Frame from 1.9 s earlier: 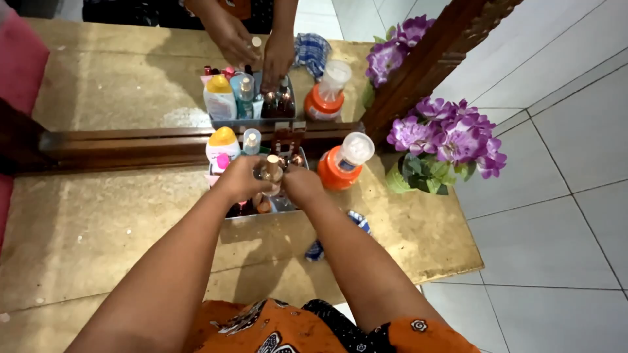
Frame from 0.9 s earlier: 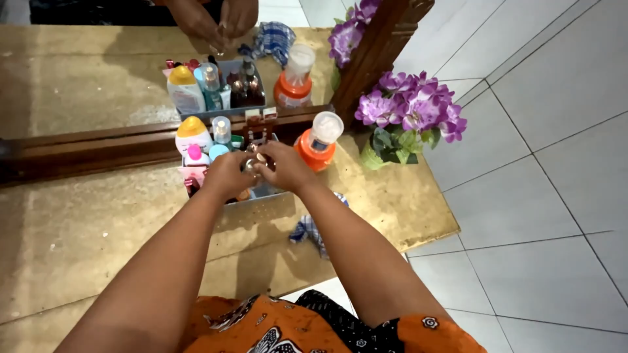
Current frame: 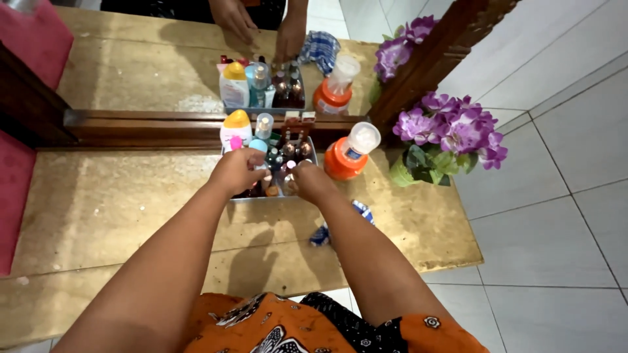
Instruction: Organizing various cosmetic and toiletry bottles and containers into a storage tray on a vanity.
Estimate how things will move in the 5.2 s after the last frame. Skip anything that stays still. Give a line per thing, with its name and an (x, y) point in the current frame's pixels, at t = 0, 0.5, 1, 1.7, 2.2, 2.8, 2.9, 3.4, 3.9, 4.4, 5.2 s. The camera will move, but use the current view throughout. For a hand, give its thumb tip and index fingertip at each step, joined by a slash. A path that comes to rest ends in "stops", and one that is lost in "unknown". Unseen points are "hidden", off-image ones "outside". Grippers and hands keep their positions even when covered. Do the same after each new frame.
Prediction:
left hand: (267, 175)/(264, 159) (266, 189)/(263, 184) (258, 213)/(261, 204) (225, 221)/(197, 181) (127, 243)/(67, 205) outside outside outside outside unknown
right hand: (289, 185)/(292, 176) (290, 191)/(288, 176) (275, 192)/(276, 175) (237, 211)/(232, 190) (126, 223)/(112, 202) outside outside outside outside unknown

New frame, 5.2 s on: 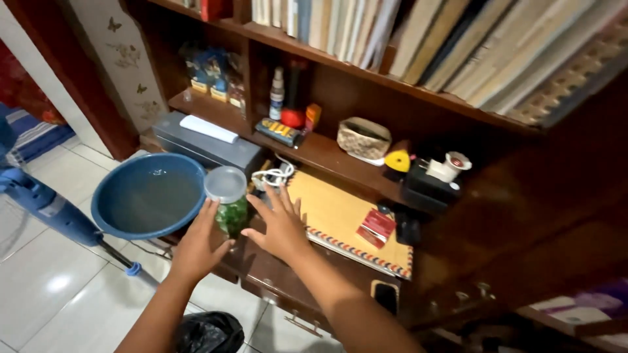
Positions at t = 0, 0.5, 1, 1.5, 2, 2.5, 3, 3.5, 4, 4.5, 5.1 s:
clear lidded plastic jar with green contents: (229, 201) (215, 208) (201, 220) (199, 226) (212, 228) (249, 229) (328, 267) (419, 329) outside outside outside
left hand: (230, 243)/(215, 199) (221, 228)/(198, 185) (205, 232)/(179, 195) (197, 242)/(177, 201) (209, 243)/(193, 198) (255, 253)/(239, 180) (332, 283)/(334, 225) outside/(433, 296) outside outside outside
right hand: (244, 235)/(249, 197) (216, 227)/(221, 180) (196, 229)/(192, 188) (186, 241)/(185, 203) (202, 244)/(203, 207) (244, 231)/(255, 194) (322, 272)/(370, 217) (425, 345)/(487, 298) outside outside outside

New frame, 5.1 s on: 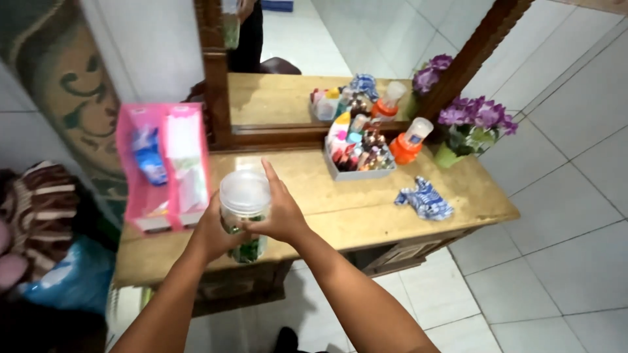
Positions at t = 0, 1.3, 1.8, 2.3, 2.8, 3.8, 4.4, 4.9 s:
clear lidded plastic jar with green contents: (245, 216) (353, 162) (376, 152) (368, 149) (364, 151) (338, 144) (334, 142) (330, 143)
gray storage tray of cosmetics: (359, 154) (359, 154) (359, 154) (359, 154) (365, 159) (355, 164) stops
left hand: (258, 236)/(235, 186) (356, 179)/(349, 140) (381, 169)/(368, 129) (377, 162)/(355, 128) (375, 163)/(347, 133) (352, 152)/(322, 135) (349, 152)/(320, 135) (343, 153)/(316, 136)
right hand: (241, 226)/(266, 158) (347, 168)/(372, 137) (373, 155)/(389, 127) (392, 129)/(385, 123) (390, 141)/(389, 129) (392, 159)/(396, 144) (385, 159)/(395, 146) (386, 159)/(395, 148)

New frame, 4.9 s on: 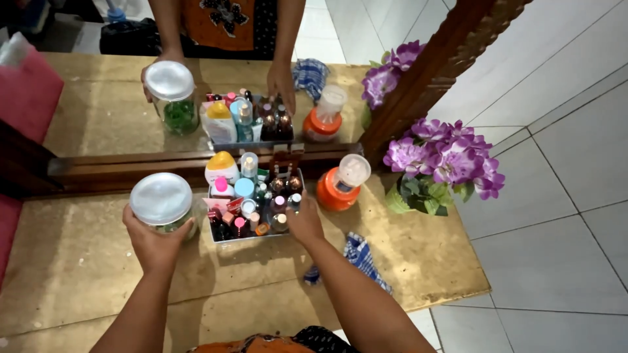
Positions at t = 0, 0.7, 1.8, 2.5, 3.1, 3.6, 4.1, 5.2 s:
clear lidded plastic jar with green contents: (164, 208) (164, 206) (150, 201) (146, 200) (145, 197) (260, 185) (305, 188) (328, 173)
gray storage tray of cosmetics: (256, 208) (244, 211) (242, 206) (240, 205) (244, 212) stops
left hand: (192, 220)/(132, 200) (193, 218)/(134, 200) (180, 214)/(120, 196) (178, 211)/(114, 195) (182, 211)/(101, 197) (274, 208)/(228, 166) (313, 222)/(274, 163) (341, 204)/(309, 156)
right hand: (287, 208)/(306, 189) (283, 209)/(297, 190) (248, 182)/(251, 175) (255, 179)/(256, 166) (279, 180)/(282, 174) (252, 224)/(293, 147) (289, 207)/(325, 157) (338, 204)/(392, 174)

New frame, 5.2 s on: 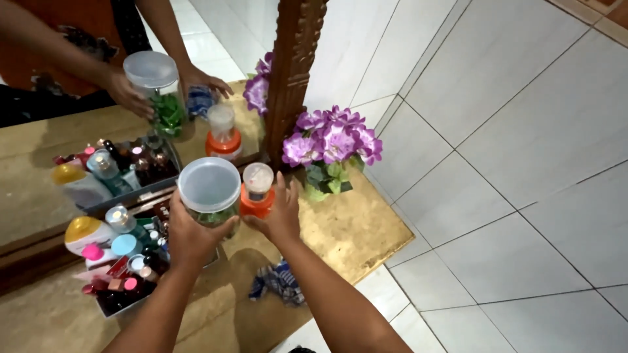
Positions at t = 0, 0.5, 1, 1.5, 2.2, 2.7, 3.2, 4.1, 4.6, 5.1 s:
clear lidded plastic jar with green contents: (211, 194) (207, 195) (209, 193) (198, 191) (168, 196) (166, 196) (167, 195) (166, 213) (54, 258) (2, 304)
orange bottle with clear cap: (257, 193) (255, 198) (257, 197) (241, 199) (225, 208) (223, 207) (223, 207) (193, 233) stops
left hand: (235, 219)/(184, 185) (228, 219)/(184, 182) (230, 216)/(187, 181) (219, 216)/(170, 180) (195, 220)/(136, 189) (194, 220)/(132, 190) (194, 220)/(133, 190) (195, 243)/(130, 206) (104, 283)/outside (57, 333)/outside
right hand: (242, 218)/(282, 173) (235, 225)/(280, 184) (240, 222)/(268, 189) (220, 215)/(229, 203) (217, 233)/(229, 199) (217, 234)/(239, 187) (214, 236)/(226, 197) (201, 237)/(207, 198) (100, 328)/(109, 232) outside/(36, 270)

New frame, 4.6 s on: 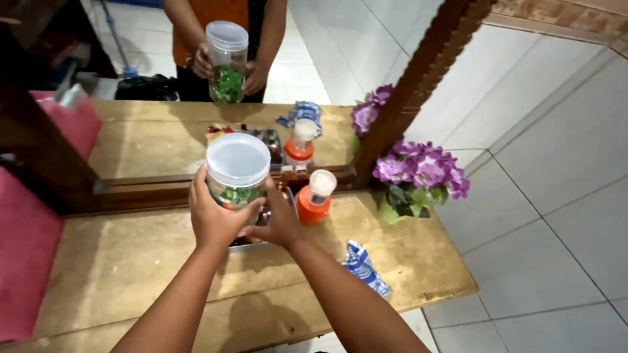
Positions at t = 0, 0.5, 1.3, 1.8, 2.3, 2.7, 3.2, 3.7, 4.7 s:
clear lidded plastic jar with green contents: (238, 174) (206, 191) (309, 218) (374, 214) (397, 201) (390, 192) (372, 190) (375, 187) (365, 183)
orange bottle with clear cap: (315, 199) (315, 199) (315, 199) (315, 199) (315, 199) (315, 199) (357, 177) stops
left hand: (261, 202)/(204, 164) (224, 223)/(173, 179) (303, 255)/(297, 207) (363, 239)/(353, 190) (394, 202)/(389, 178) (373, 180)/(374, 158) (351, 186)/(351, 171) (350, 186)/(352, 175) (346, 187)/(347, 176)
right hand: (242, 234)/(267, 171) (197, 240)/(227, 178) (287, 250)/(333, 211) (354, 235)/(393, 210) (381, 219)/(407, 192) (384, 207)/(403, 179) (369, 208)/(382, 177) (371, 204)/(387, 173) (370, 201)/(378, 177)

